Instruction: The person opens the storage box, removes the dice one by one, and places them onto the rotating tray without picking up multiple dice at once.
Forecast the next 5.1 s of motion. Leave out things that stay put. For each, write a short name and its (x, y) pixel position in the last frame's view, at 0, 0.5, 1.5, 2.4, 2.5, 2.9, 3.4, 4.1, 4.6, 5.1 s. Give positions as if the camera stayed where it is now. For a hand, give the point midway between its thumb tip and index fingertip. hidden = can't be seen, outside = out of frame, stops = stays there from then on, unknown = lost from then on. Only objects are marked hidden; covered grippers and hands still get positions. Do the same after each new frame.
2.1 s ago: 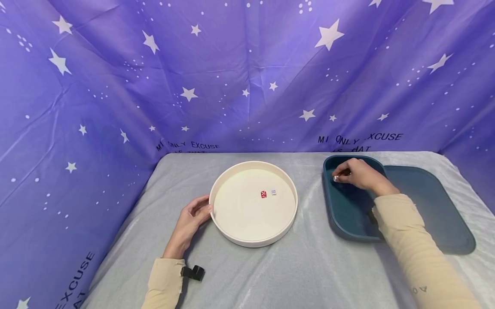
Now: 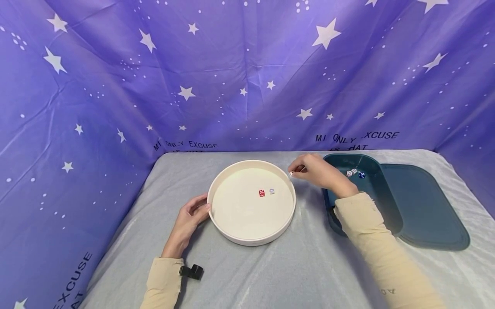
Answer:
white die: (291, 174) (281, 182) (271, 200) stops
right hand: (294, 174) (285, 182) (275, 201) (286, 188) (288, 185) (298, 180) (313, 175) (334, 170) (341, 172) (343, 175)

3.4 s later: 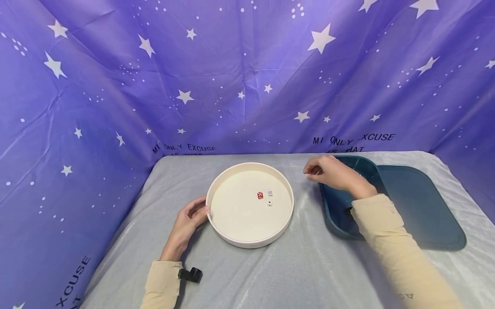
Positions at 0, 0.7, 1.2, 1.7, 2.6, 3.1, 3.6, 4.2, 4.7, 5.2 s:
blue die: (338, 178) (338, 178) (338, 178) (338, 178) (336, 179) (334, 183) (332, 177) (323, 171) (309, 169) (296, 173)
right hand: (310, 177) (331, 172) (338, 174) (340, 177) (340, 181) (339, 185) (336, 177) (326, 170) (314, 170) (300, 174)

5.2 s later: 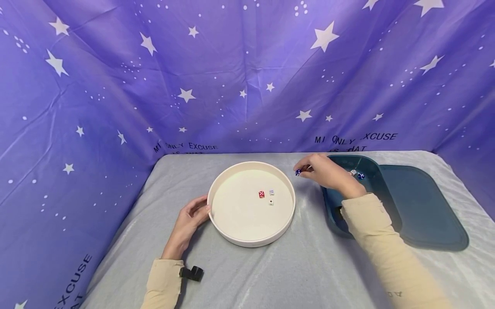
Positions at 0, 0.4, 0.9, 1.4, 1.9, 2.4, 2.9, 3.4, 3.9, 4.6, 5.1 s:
blue die: (298, 173) (288, 177) (276, 188) (265, 195) (260, 204) (259, 208) stops
right hand: (302, 174) (291, 179) (279, 189) (268, 198) (265, 201) (268, 194) (277, 187) (290, 179) (305, 176) (326, 173) (344, 170)

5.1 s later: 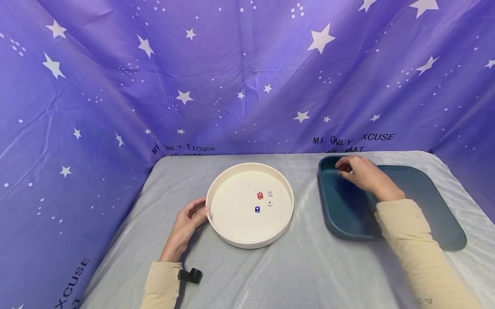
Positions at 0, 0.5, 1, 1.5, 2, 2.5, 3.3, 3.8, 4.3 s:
white die: (346, 175) (346, 175) (346, 176) (346, 176) (341, 180) (338, 176) (324, 173) (314, 173) (298, 177)
right hand: (342, 171) (350, 170) (348, 173) (349, 176) (345, 182) (341, 177) (328, 173) (317, 173) (303, 177)

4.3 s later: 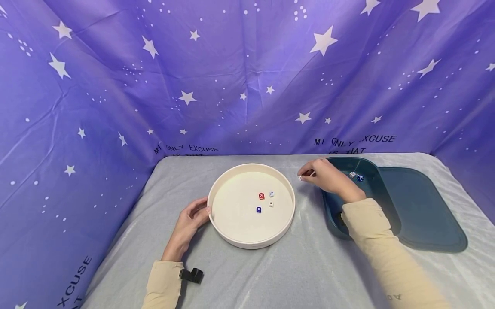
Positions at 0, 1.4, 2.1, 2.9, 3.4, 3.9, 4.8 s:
white die: (300, 178) (277, 194) stops
right hand: (304, 178) (280, 196) (283, 191) (295, 180) (310, 176) (329, 174) (352, 173)

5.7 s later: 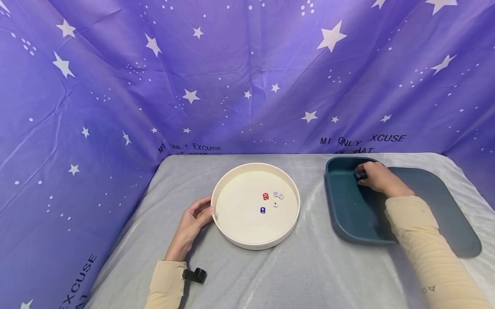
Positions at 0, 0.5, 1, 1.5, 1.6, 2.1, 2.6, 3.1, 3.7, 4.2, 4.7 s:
white die: (358, 176) (354, 181) (351, 180) (341, 174) (339, 174) (326, 176) (308, 182) (291, 192) (279, 204) (276, 209) (276, 210)
right hand: (363, 178) (358, 182) (355, 181) (344, 175) (343, 174) (330, 176) (313, 184) (295, 195) (282, 207) (280, 211) (286, 200)

